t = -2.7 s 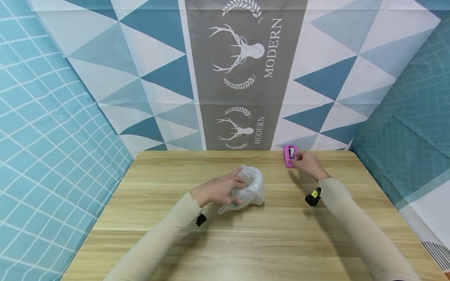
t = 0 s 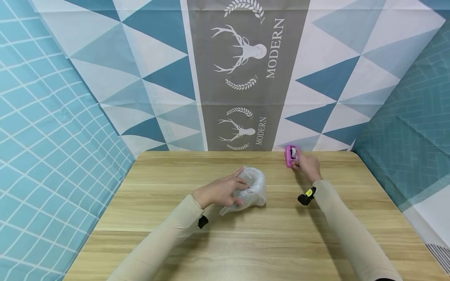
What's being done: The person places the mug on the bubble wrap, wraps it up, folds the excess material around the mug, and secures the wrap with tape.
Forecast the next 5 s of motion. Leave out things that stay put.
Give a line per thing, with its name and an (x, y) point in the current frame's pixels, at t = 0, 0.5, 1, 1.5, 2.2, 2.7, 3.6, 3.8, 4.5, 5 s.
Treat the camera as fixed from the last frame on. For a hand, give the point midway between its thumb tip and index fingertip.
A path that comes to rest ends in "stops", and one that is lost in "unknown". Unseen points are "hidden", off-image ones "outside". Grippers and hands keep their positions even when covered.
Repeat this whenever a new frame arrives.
right hand: (295, 155) (292, 160) (291, 161) (292, 160) (288, 166) (289, 166) (288, 168) (285, 169) (259, 185) (249, 196)

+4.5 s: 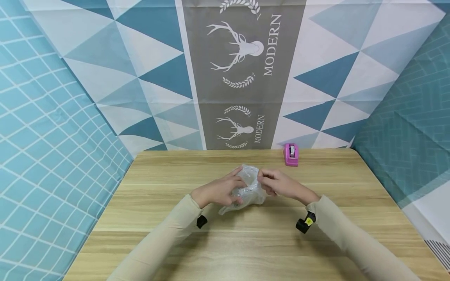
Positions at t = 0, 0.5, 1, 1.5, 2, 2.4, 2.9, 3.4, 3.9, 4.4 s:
right hand: (257, 184) (247, 196) (245, 198) (245, 199) (255, 194) (255, 192) (256, 190) (254, 185) (246, 189) (248, 193)

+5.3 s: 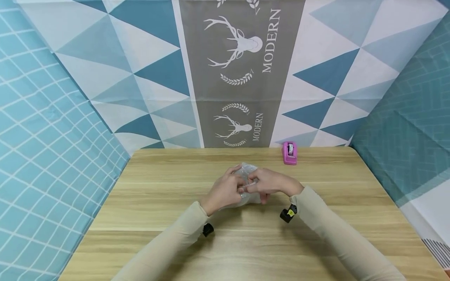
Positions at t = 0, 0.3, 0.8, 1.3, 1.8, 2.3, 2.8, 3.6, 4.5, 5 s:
left hand: (235, 194) (235, 194) (235, 194) (234, 193) (242, 189) (232, 188) (232, 198) (215, 186) (223, 187) (224, 187)
right hand: (246, 191) (246, 192) (247, 192) (247, 192) (244, 188) (256, 171) (254, 173) (259, 189) (255, 189) (253, 190)

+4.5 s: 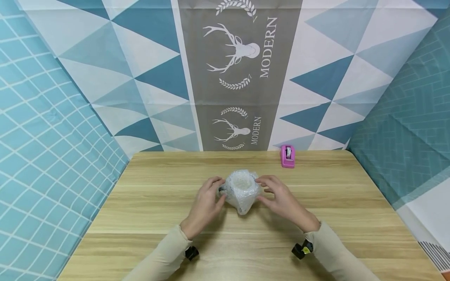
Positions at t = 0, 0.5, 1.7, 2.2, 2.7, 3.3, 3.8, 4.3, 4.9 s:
mug wrapped in bubble wrap: (241, 190) (241, 191) (240, 190) (236, 189) (232, 186) (230, 184) (228, 183) (227, 182) (223, 181)
left hand: (221, 190) (222, 190) (218, 189) (215, 188) (211, 185) (208, 184) (206, 182) stops
right hand: (253, 191) (251, 193) (252, 190) (248, 189) (243, 187) (239, 184) (238, 183) (234, 183) (230, 183)

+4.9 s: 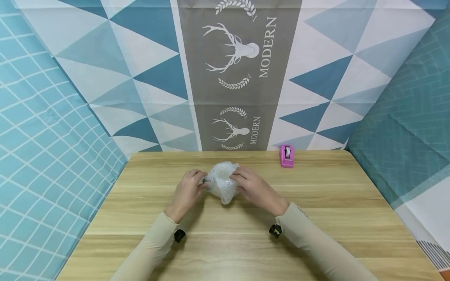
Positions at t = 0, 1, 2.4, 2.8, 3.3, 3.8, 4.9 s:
mug wrapped in bubble wrap: (223, 181) (217, 178) (205, 170) (203, 168) (201, 165) (199, 162) (196, 159)
left hand: (203, 181) (197, 177) (186, 167) (184, 166) (183, 163) (180, 160) (177, 161)
right hand: (230, 183) (220, 180) (207, 172) (204, 169) (202, 166) (200, 163) (198, 159)

